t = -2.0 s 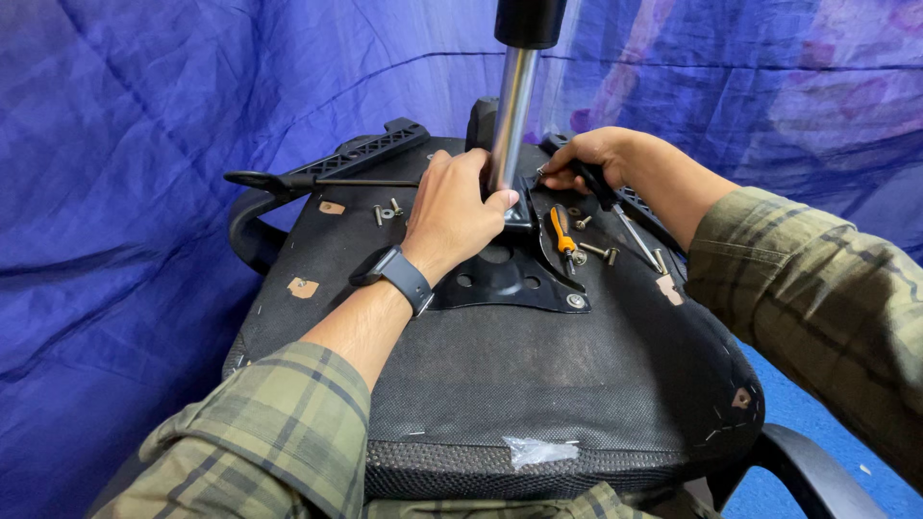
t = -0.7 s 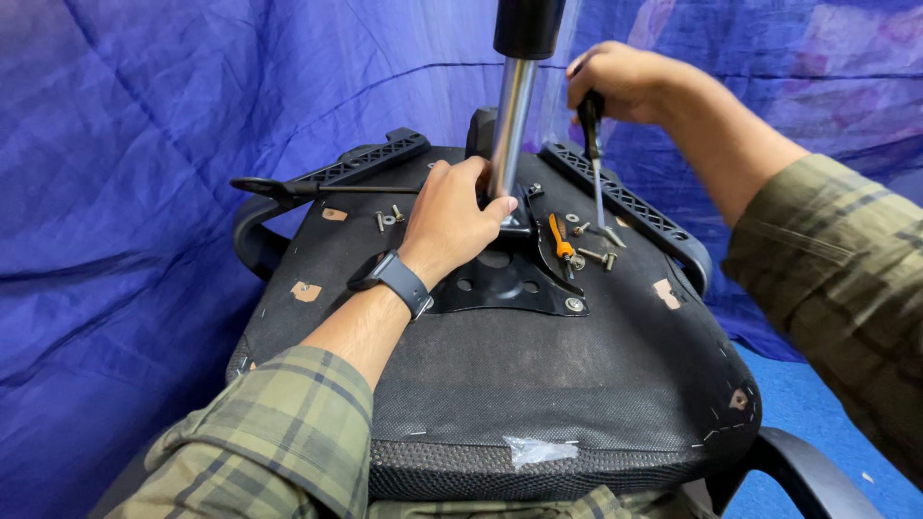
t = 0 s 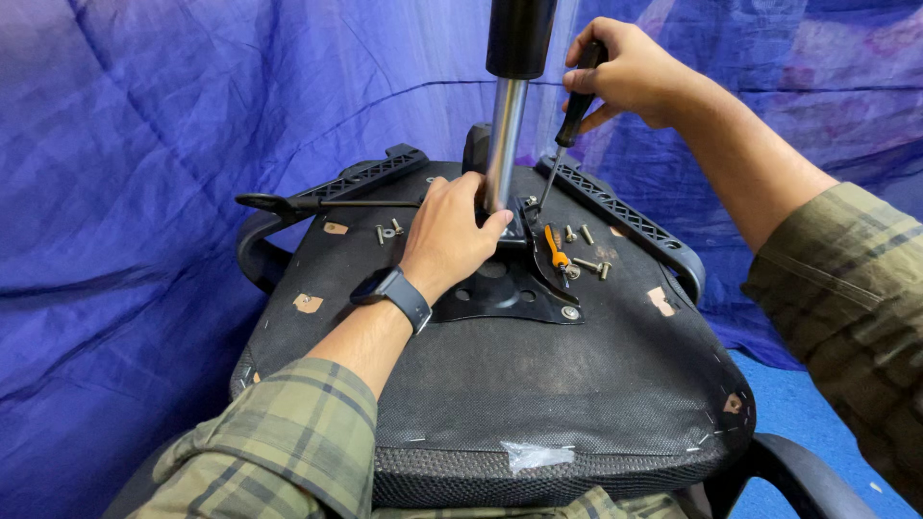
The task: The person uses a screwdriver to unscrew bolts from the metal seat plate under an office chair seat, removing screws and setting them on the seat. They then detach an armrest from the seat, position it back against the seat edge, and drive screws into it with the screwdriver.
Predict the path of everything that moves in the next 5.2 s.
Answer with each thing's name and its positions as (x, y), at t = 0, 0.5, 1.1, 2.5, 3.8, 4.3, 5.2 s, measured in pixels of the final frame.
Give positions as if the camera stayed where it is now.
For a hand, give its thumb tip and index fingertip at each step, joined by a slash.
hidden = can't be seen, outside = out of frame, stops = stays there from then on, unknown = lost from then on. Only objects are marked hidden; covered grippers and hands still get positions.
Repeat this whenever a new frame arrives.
black-handled screwdriver: (568, 133) (572, 121) (577, 124) (568, 134) (554, 139) stops
left hand: (507, 215)/(485, 206) (539, 237)/(517, 214) (502, 207)/(490, 221) (500, 211)/(491, 220) stops
right hand: (566, 80)/(573, 64) (591, 39)/(589, 42) (587, 67)/(602, 55) (567, 86)/(585, 72) (561, 77)/(579, 72) (560, 82)/(576, 75) (541, 100)/(574, 94)

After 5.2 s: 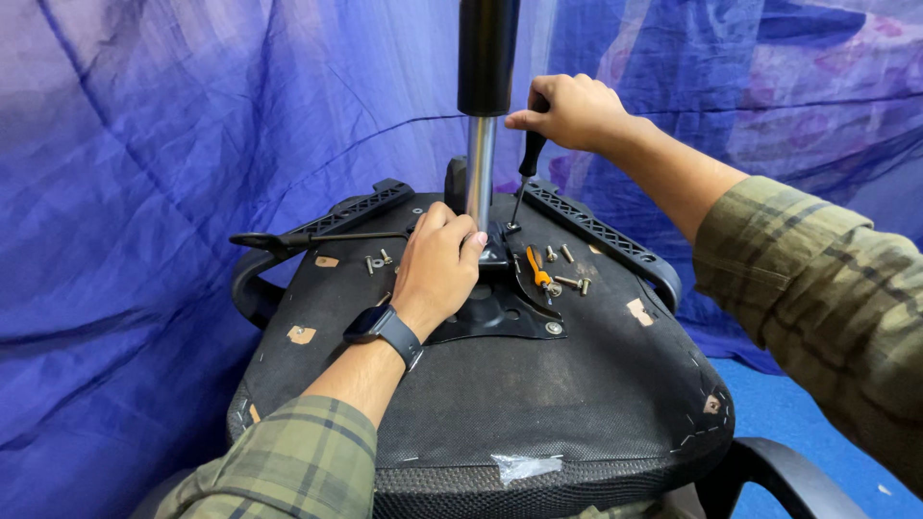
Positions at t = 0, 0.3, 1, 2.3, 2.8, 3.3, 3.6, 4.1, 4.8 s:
black-handled screwdriver: (529, 163) (534, 160) (527, 160) (525, 161) (525, 162) (527, 160) (528, 161) (530, 161) (553, 124)
right hand: (518, 125)/(549, 117) (532, 104)/(539, 97) (522, 109)/(546, 113) (520, 117)/(542, 114) (516, 108)/(543, 113) (522, 93)/(542, 105) (525, 110)/(542, 108) (525, 113)/(542, 108) (573, 52)/(583, 39)

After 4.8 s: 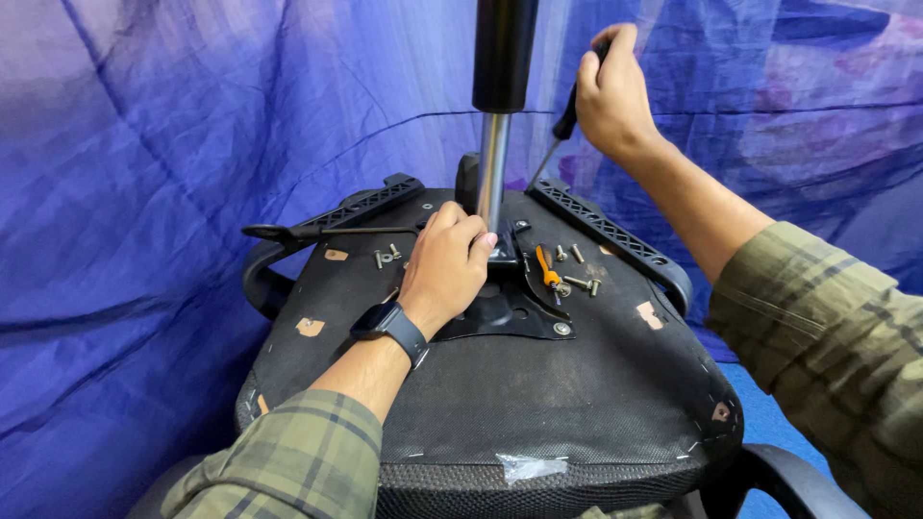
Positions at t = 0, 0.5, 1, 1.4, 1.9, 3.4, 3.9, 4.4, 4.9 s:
black-handled screwdriver: (567, 124) (579, 235) (579, 257) (602, 259) (608, 265) (597, 259) (598, 211) (571, 203) (574, 199)
silver bolt: hidden hidden hidden hidden hidden (414, 204) (430, 173) (436, 198) (435, 202)
small metal washer: hidden hidden hidden (524, 229) (510, 237) (410, 200) (428, 169) (437, 193) (435, 198)
left hand: (492, 237)/(485, 240) (488, 229)/(486, 235) (484, 226)/(481, 235) (482, 219)/(480, 228) (462, 236)/(476, 235) (404, 187)/(401, 205) (421, 157)/(415, 172) (427, 180)/(431, 190) (425, 195)/(430, 200)
right hand: (590, 52)/(600, 38) (529, 250)/(534, 239) (537, 253)/(533, 253) (537, 234)/(537, 233) (514, 245)/(520, 237) (510, 194)/(521, 204) (519, 159)/(527, 152) (480, 170)/(491, 150) (477, 172)/(504, 175)

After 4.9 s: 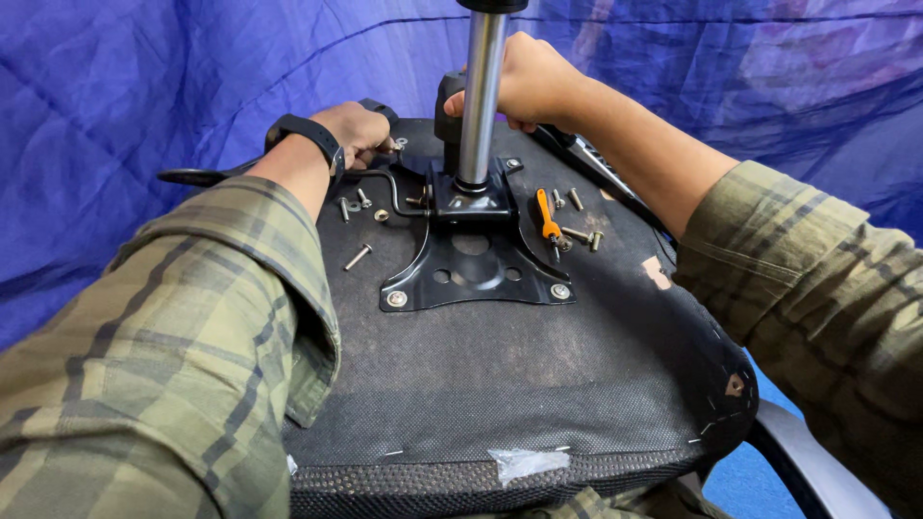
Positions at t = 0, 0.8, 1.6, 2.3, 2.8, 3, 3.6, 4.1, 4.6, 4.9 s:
black-handled screwdriver: (574, 147) (577, 93) (411, 69) (408, 69) (411, 76) stops
silver bolt: (399, 147) hidden (398, 156) stops
left hand: (387, 139)/(393, 145) (385, 149)/(364, 141) (391, 158)/(375, 149) (392, 152)/(379, 148) (393, 157)/(373, 153) (394, 157)/(377, 155) (393, 152)/(375, 158) (394, 155)/(382, 150) stops
right hand: (450, 112)/(484, 115) (508, 24)/(515, 21) (395, 24)/outside (391, 21)/outside (417, 1)/outside (400, 14)/outside outside (411, 1)/outside outside (408, 3)/(405, 3)

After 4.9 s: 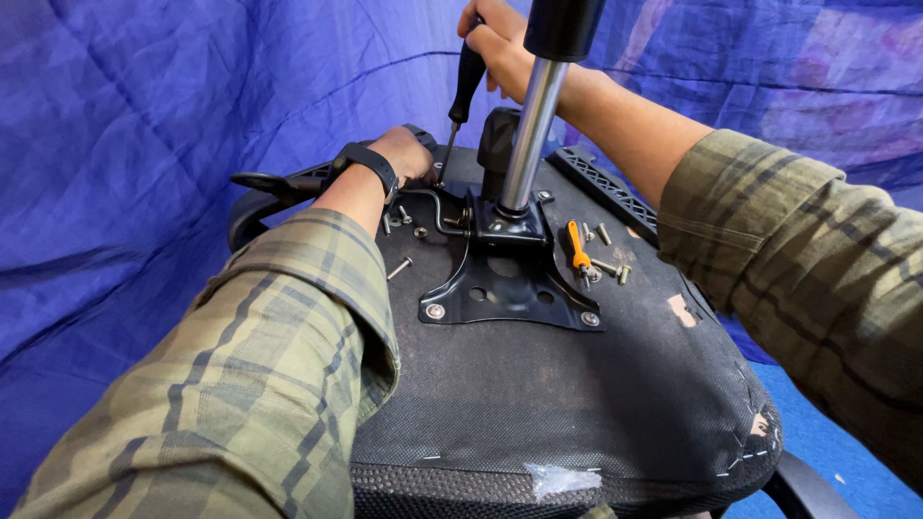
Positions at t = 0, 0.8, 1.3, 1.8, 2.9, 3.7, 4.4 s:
right hand: (476, 43)/(471, 43) (477, 38)/(484, 45) (470, 40)/(472, 39) (465, 38)/(461, 36) (463, 38)/(458, 29) (469, 13)/(459, 45) (448, 41)/(455, 38)

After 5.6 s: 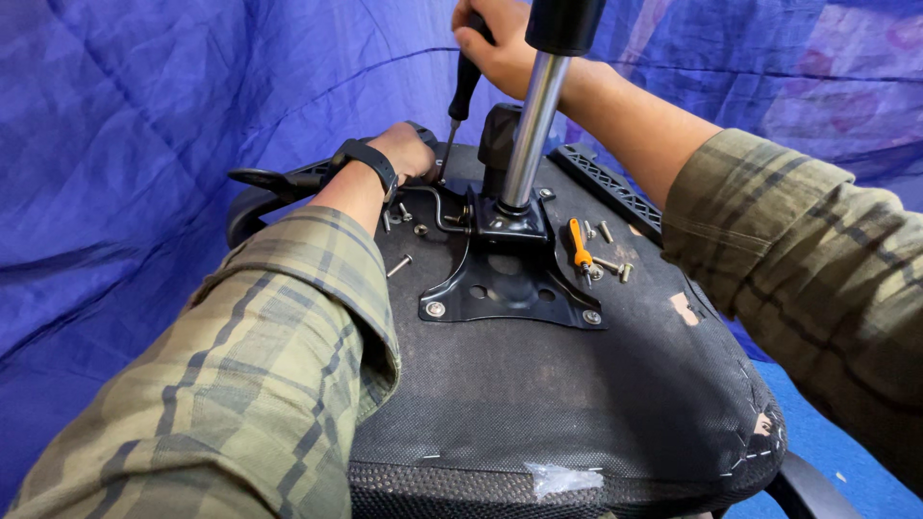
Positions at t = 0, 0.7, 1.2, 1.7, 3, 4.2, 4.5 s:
black-handled screwdriver: (460, 102) (459, 101) (463, 103) (477, 110) (594, 133) (580, 131) (574, 130)
left hand: (432, 172)/(420, 168) (430, 172)/(419, 166) (431, 175)/(419, 167) (430, 175)/(415, 169) (432, 177)/(440, 177) (453, 226)/(436, 238) (455, 227)/(436, 239)
right hand: (460, 34)/(456, 21) (467, 32)/(470, 34) (472, 39)/(471, 40) (478, 78)/(493, 40) (603, 94)/(624, 71) (596, 68)/(603, 51) (576, 82)/(607, 78)

